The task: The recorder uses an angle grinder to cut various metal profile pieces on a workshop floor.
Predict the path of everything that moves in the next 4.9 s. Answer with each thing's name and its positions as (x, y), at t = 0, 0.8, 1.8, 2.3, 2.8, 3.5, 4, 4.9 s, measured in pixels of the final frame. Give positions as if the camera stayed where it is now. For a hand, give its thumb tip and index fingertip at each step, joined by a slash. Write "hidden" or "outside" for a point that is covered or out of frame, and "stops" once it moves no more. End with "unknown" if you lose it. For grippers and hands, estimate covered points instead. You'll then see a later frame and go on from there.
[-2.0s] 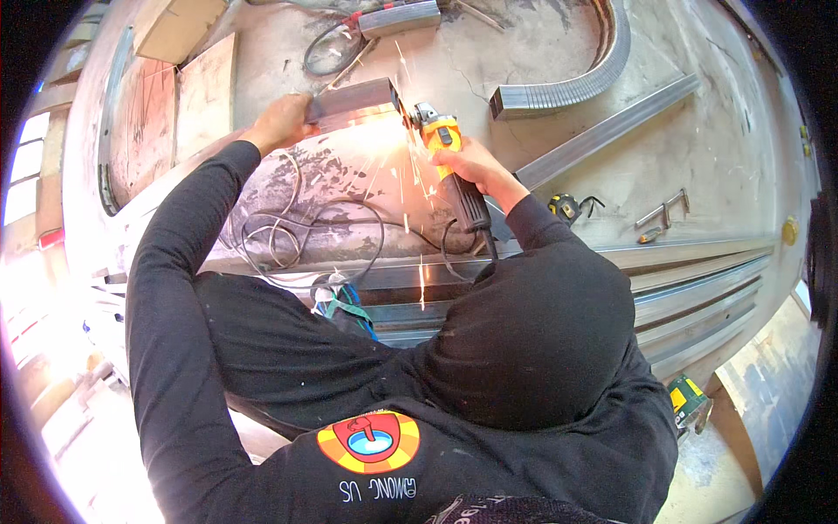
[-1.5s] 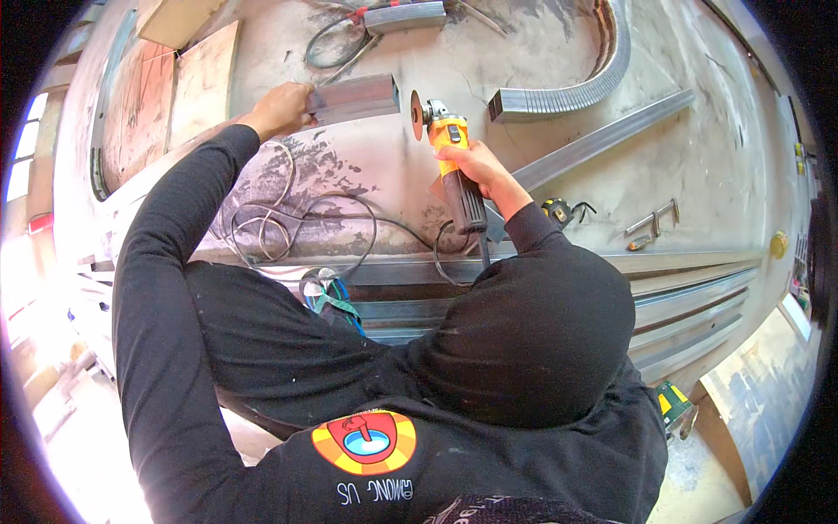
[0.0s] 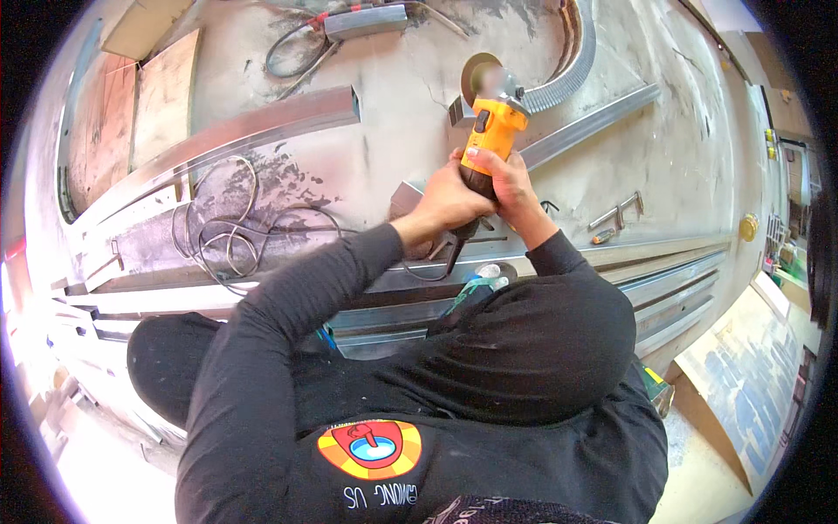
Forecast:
yellow angle grinder: (491, 138) (385, 146) (416, 148) (424, 134) (419, 129) (416, 154) (422, 153) (429, 153)
curved metal tube with notched bend: (574, 76) (571, 72) (521, 78) stops
left hand: (492, 210)/(479, 178) (408, 189)/(393, 152) (438, 172)/(428, 160) (443, 157)/(438, 152) (440, 152)/(434, 147) (435, 184)/(426, 171) (439, 179)/(431, 171) (446, 179)/(437, 168)
right hand: (472, 148)/(464, 142) (512, 120)/(505, 95) (525, 98)/(524, 62) (527, 98)/(523, 60) (526, 99)/(526, 67) (522, 98)/(523, 69) (525, 96)/(525, 68) (530, 99)/(528, 67)

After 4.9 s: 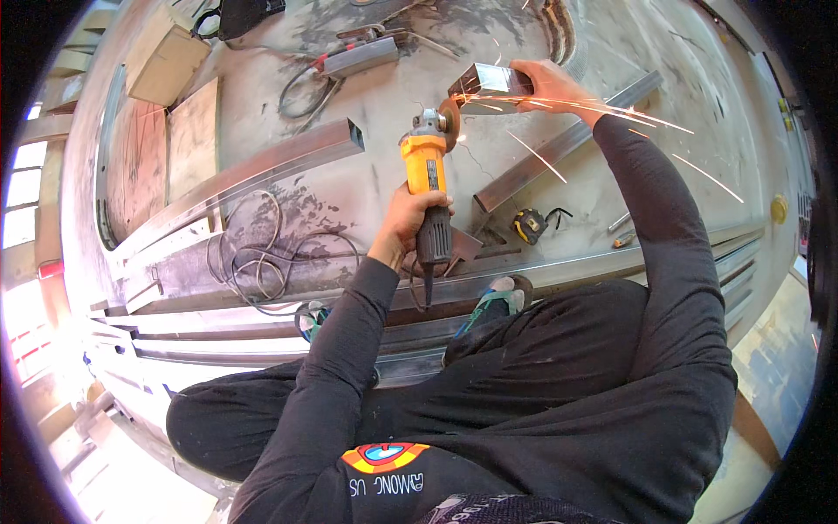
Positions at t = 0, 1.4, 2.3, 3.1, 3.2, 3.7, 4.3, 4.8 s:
yellow angle grinder: (427, 173) (418, 179) (413, 193) (404, 167) (420, 166) (449, 165) (378, 231) (136, 292)
curved metal tube with notched bend: (504, 86) (492, 88) (496, 100) (544, 81) stops
black power cord: (272, 255) (272, 255) (272, 255) (272, 255) (272, 255) (272, 255) (272, 255) (313, 454)
left hand: (445, 195)/(439, 186) (440, 205)/(431, 192) (429, 217)/(424, 201) (430, 192)/(411, 172) (445, 189)/(419, 168) (461, 233)/(419, 198) (337, 393)/(288, 309) (197, 488)/(195, 479)
right hand: (519, 106)/(513, 75) (515, 108)/(505, 75) (512, 113)/(508, 90) (454, 206)/(452, 195) (439, 206)/(436, 204) (427, 191)/(432, 189) (343, 240)/(360, 243) (116, 278)/(149, 286)

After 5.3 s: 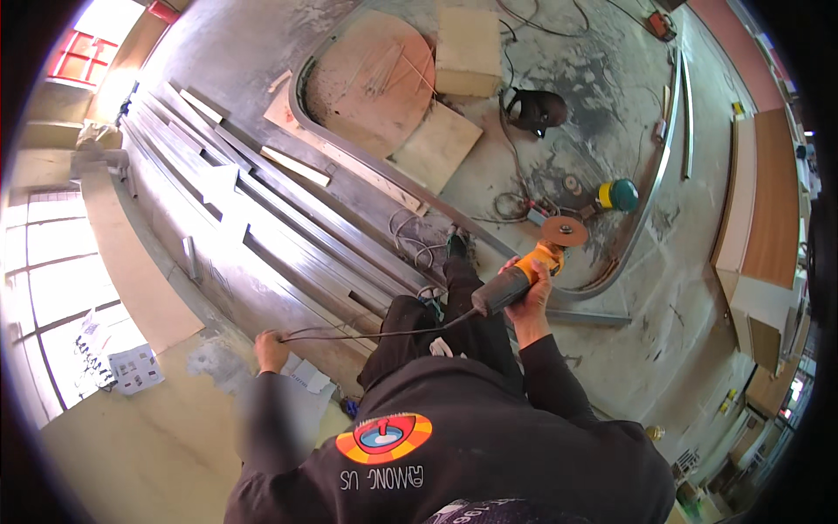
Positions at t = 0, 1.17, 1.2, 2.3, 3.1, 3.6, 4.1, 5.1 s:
yellow angle grinder: (530, 267) (461, 18) (458, 13) outside outside outside outside outside
wooden box with pink side: (467, 52) (467, 52) (467, 52) (467, 52) (467, 52) (467, 52) (448, 131) (498, 71)
black power cord: (340, 337) (304, 228) (324, 212) (381, 38) (437, 16) outside stops
left hand: (288, 335)/(283, 340) (217, 221)/(235, 223) (212, 214)/(229, 219) (324, 9)/(320, 14) outside (469, 8)/(461, 16) (462, 105)/(462, 129) (428, 86)/(419, 101)
right hand: (537, 257)/(520, 257) (472, 8)/(458, 18) (469, 2)/(456, 11) outside outside outside outside outside

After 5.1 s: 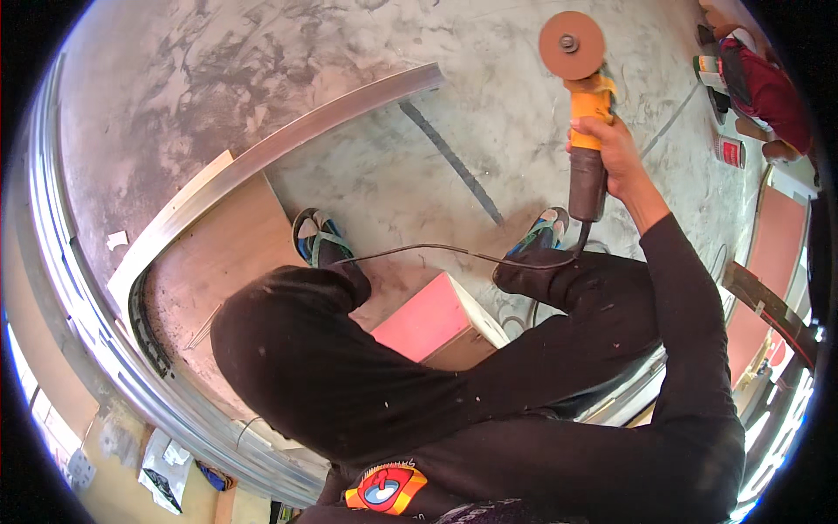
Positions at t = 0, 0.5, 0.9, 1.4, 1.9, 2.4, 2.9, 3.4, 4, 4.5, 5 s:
yellow angle grinder: (591, 115) (537, 110) (577, 116) (596, 157) (561, 144) (509, 142) (500, 141) (498, 139) (498, 140) (499, 136) (502, 126)
long U-shaped metal tube: (177, 216) (173, 228) (262, 172) (204, 193) (187, 220) (192, 211) stops
left hand: (304, 372)/(289, 364) (179, 301)/(160, 287) (302, 59)/(263, 42) (311, 131)/(301, 111) (305, 137)/(299, 104) (309, 132)/(299, 111) (307, 133)/(297, 118) (307, 131)/(296, 116) (311, 132)/(296, 114) (313, 130)/(298, 113) (312, 128)/(303, 115)
right hand: (575, 119)/(576, 117) (518, 125)/(524, 111) (555, 118)/(555, 114) (579, 170)/(582, 153) (541, 163)/(556, 132) (494, 161)/(512, 136) (483, 159)/(503, 134) (481, 159)/(499, 135) (481, 158)/(500, 139) (481, 154)/(501, 134) (482, 145)/(501, 124)

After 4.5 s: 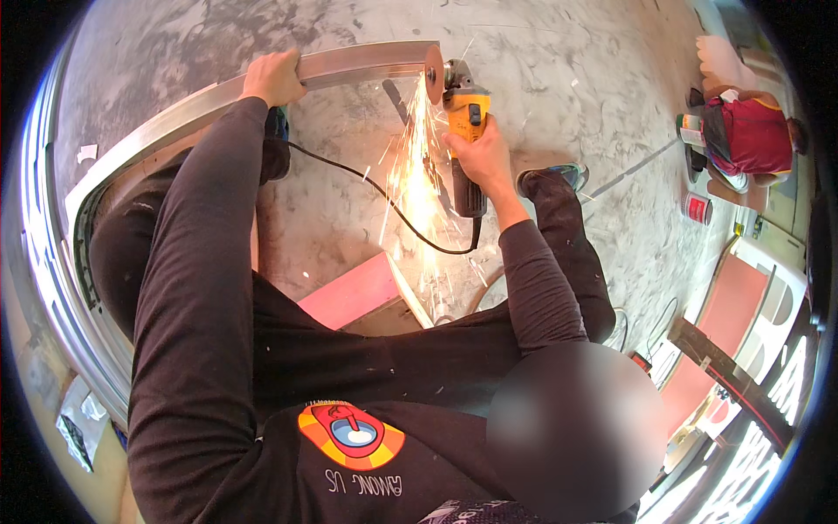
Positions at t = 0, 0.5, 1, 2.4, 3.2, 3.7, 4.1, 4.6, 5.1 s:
yellow angle grinder: (469, 123) (473, 115) (474, 120) (466, 116) (466, 117) (465, 120) (467, 113) (467, 111) (470, 104)
right hand: (448, 134)/(471, 124) (450, 126)/(474, 115) (453, 129)/(473, 116) (448, 126)/(470, 115) (447, 133)/(469, 122) (447, 134)/(469, 123) (448, 124)/(469, 113) (446, 125)/(469, 112) (451, 118)/(473, 106)

